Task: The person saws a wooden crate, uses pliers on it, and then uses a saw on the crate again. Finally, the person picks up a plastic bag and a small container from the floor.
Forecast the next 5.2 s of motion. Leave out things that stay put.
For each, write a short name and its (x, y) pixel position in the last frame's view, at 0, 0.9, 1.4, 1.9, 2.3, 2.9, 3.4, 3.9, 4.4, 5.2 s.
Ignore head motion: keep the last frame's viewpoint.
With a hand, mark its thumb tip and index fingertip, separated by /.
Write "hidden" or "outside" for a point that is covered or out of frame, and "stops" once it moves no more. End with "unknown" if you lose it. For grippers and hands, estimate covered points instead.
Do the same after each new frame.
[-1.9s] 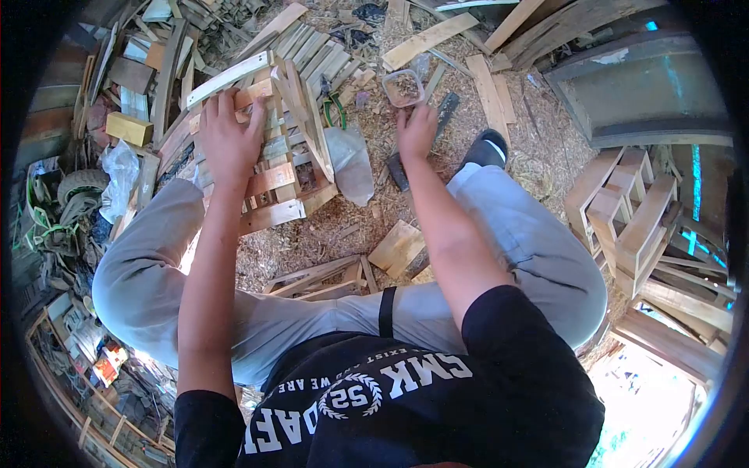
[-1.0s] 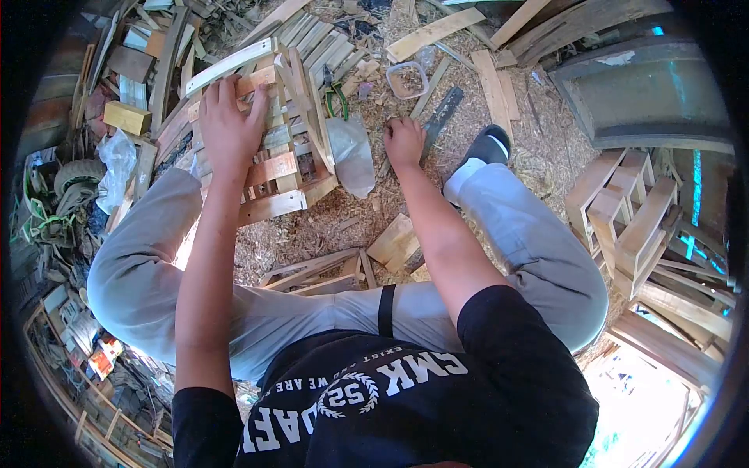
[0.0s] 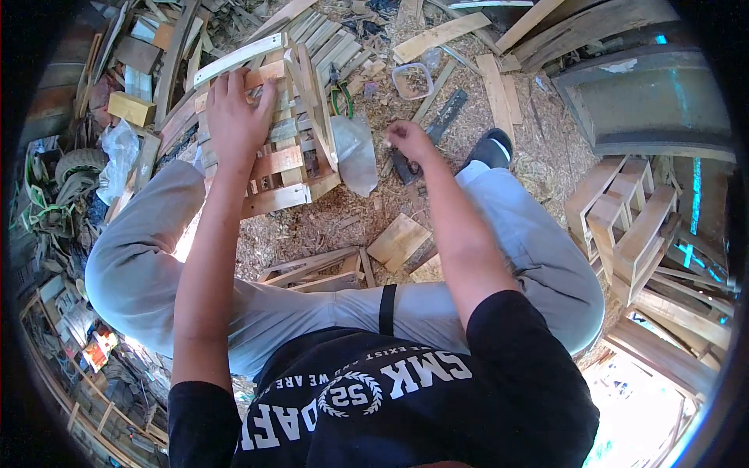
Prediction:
clear plastic bag: (356, 153) (356, 153) (356, 153) (357, 153) (364, 152) (366, 151) (394, 107) (352, 209) stops
right hand: (387, 131)/(389, 130) (399, 120)/(402, 116) (365, 127)/(371, 123) (367, 124)/(371, 121) (369, 118)/(372, 118) (377, 123)/(377, 125) (412, 90)/(398, 88) (368, 128)/(369, 131) (348, 118)/(357, 120) (353, 113)/(359, 110)

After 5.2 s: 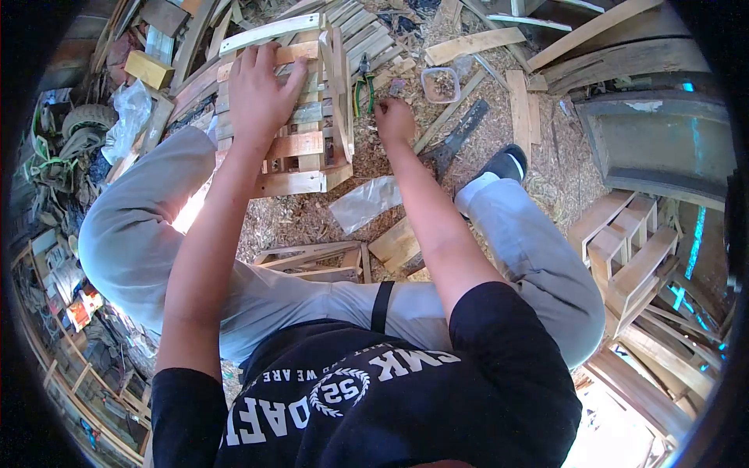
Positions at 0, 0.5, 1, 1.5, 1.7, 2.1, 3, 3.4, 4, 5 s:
hand saw with dark handle: (452, 143) (452, 143) (452, 143) (452, 143) (452, 143) (452, 143) (452, 143) (452, 143) (452, 143) (425, 158)
slatted wooden crate: (287, 110) (279, 111) (277, 112) (278, 111) (278, 111) (279, 111) (279, 112) (279, 112) (280, 111) (268, 113)
left hand: (304, 60)/(276, 49) (302, 58)/(272, 45) (299, 59)/(269, 42) (299, 58)/(270, 43) (298, 58)/(269, 43) (299, 58)/(271, 43) (298, 59)/(272, 46) (299, 60)/(272, 46) (300, 58)/(270, 43) (283, 51)/(268, 53)
right hand: (376, 107)/(382, 105) (401, 96)/(405, 97) (422, 107)/(422, 110) (403, 118)/(409, 122) (415, 116)/(416, 118) (438, 109)/(434, 112) (413, 110)/(417, 109) (427, 107)/(426, 104) (446, 84)/(445, 76) (406, 178)/(425, 166)

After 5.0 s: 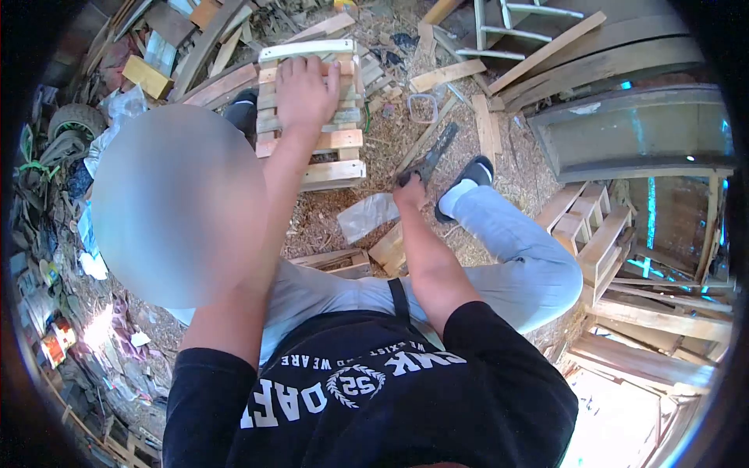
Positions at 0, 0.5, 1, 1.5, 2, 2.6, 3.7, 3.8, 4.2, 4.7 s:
hand saw with dark handle: (428, 160) (418, 172) (460, 177) (441, 275) (469, 307) (446, 232) (451, 247) (452, 249) (464, 254) (475, 257)
slatted wooden crate: (311, 116) (312, 122) (316, 121) (324, 132) stops
left hand: (336, 65)/(315, 66) (331, 75)/(318, 66) (341, 80)/(325, 69) (353, 93)/(334, 85) (365, 97)/(352, 85) (363, 73)/(348, 78) (358, 70)/(343, 74) (359, 72)/(344, 76) stops
right hand: (396, 189)/(411, 177) (388, 194)/(392, 192) (439, 139)/(461, 142) (408, 230)/(416, 204) (401, 227)/(408, 203) (389, 235)/(399, 205) (387, 234)/(393, 209) (387, 234)/(394, 208) (386, 231)/(392, 207) (392, 227)/(400, 203)

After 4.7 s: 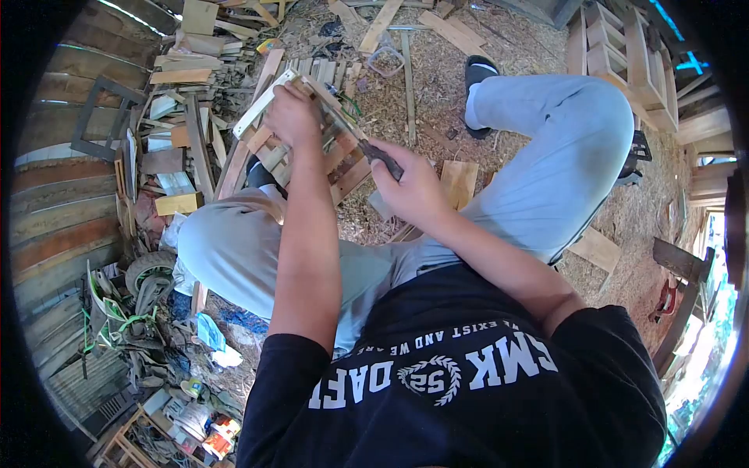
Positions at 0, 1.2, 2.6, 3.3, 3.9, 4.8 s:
hand saw with dark handle: (356, 138) (363, 153) (364, 125) (349, 131) (357, 149) (355, 134)
right hand: (376, 170)/(375, 146) (381, 180)/(379, 159) (386, 161)/(384, 137) (371, 166)/(370, 146) (375, 187)/(374, 165) (373, 170)/(371, 149)

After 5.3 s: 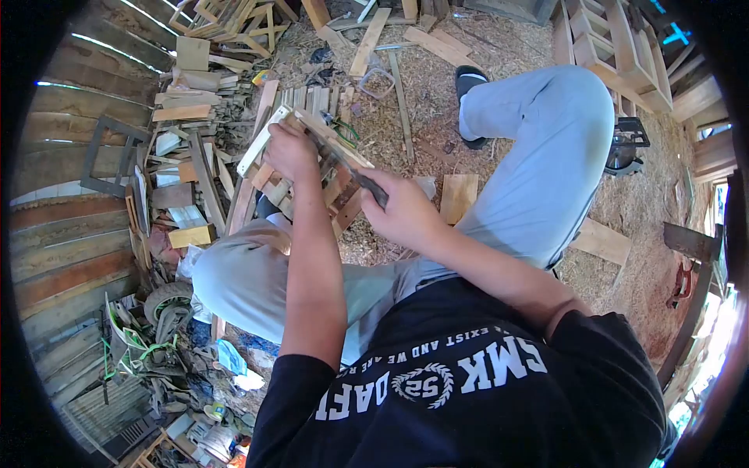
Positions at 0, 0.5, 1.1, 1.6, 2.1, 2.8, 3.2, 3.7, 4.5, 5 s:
hand saw with dark handle: (346, 167) (349, 167) (351, 177) (354, 178) (350, 171) (353, 174) (353, 171) (355, 174) (370, 144) (386, 139)
slatted wooden crate: (304, 170) (304, 168) (305, 170) (304, 171) (303, 169) (305, 168) (305, 169) (306, 169) (313, 173) (318, 176)
left hand: (284, 121)/(283, 131) (285, 124)/(284, 133) (279, 123)/(278, 133) (280, 123)/(280, 133) (282, 124)/(283, 134) (284, 122)/(283, 132) (282, 124)/(282, 133) (280, 122)/(279, 132) (306, 128)/(305, 124) (324, 141)/(324, 135)
right hand: (364, 196)/(361, 175) (370, 193)/(364, 171) (370, 213)/(369, 191) (371, 203)/(369, 180) (373, 202)/(370, 182) (371, 204)/(369, 183) (369, 200)/(369, 181) (372, 203)/(369, 181) (383, 170)/(386, 154) (398, 164)/(396, 153)

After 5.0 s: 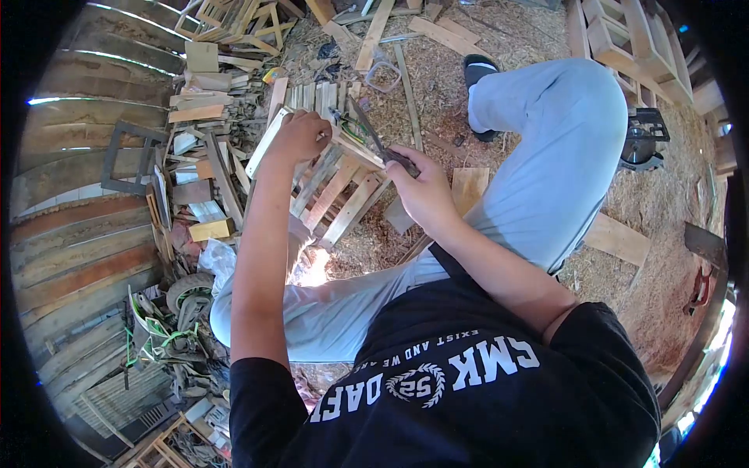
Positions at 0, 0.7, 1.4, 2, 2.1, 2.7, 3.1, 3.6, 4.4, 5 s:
hand saw with dark handle: (377, 140) (375, 144) (373, 148) (371, 147) (371, 149) (365, 157) (347, 171) (326, 177) (321, 179) (322, 173)
slatted wooden crate: (320, 175) (318, 177) (315, 177) (315, 176) (316, 177) (308, 176) stops
left hand: (323, 142)/(324, 136) (322, 141)/(321, 135) (318, 148)/(320, 134) (320, 139)/(321, 134) (320, 139)/(323, 135) (316, 144)/(315, 138) (296, 146)/(274, 142) (294, 144)/(275, 145) (291, 143)/(277, 145) (290, 138)/(277, 141)
right hand: (387, 166)/(390, 153) (385, 168)/(387, 151) (381, 172)/(383, 160) (380, 174)/(383, 162) (379, 173)/(382, 160) (380, 183)/(384, 163) (368, 203)/(369, 173) (349, 200)/(352, 175) (347, 205)/(347, 180) (345, 198)/(349, 173)

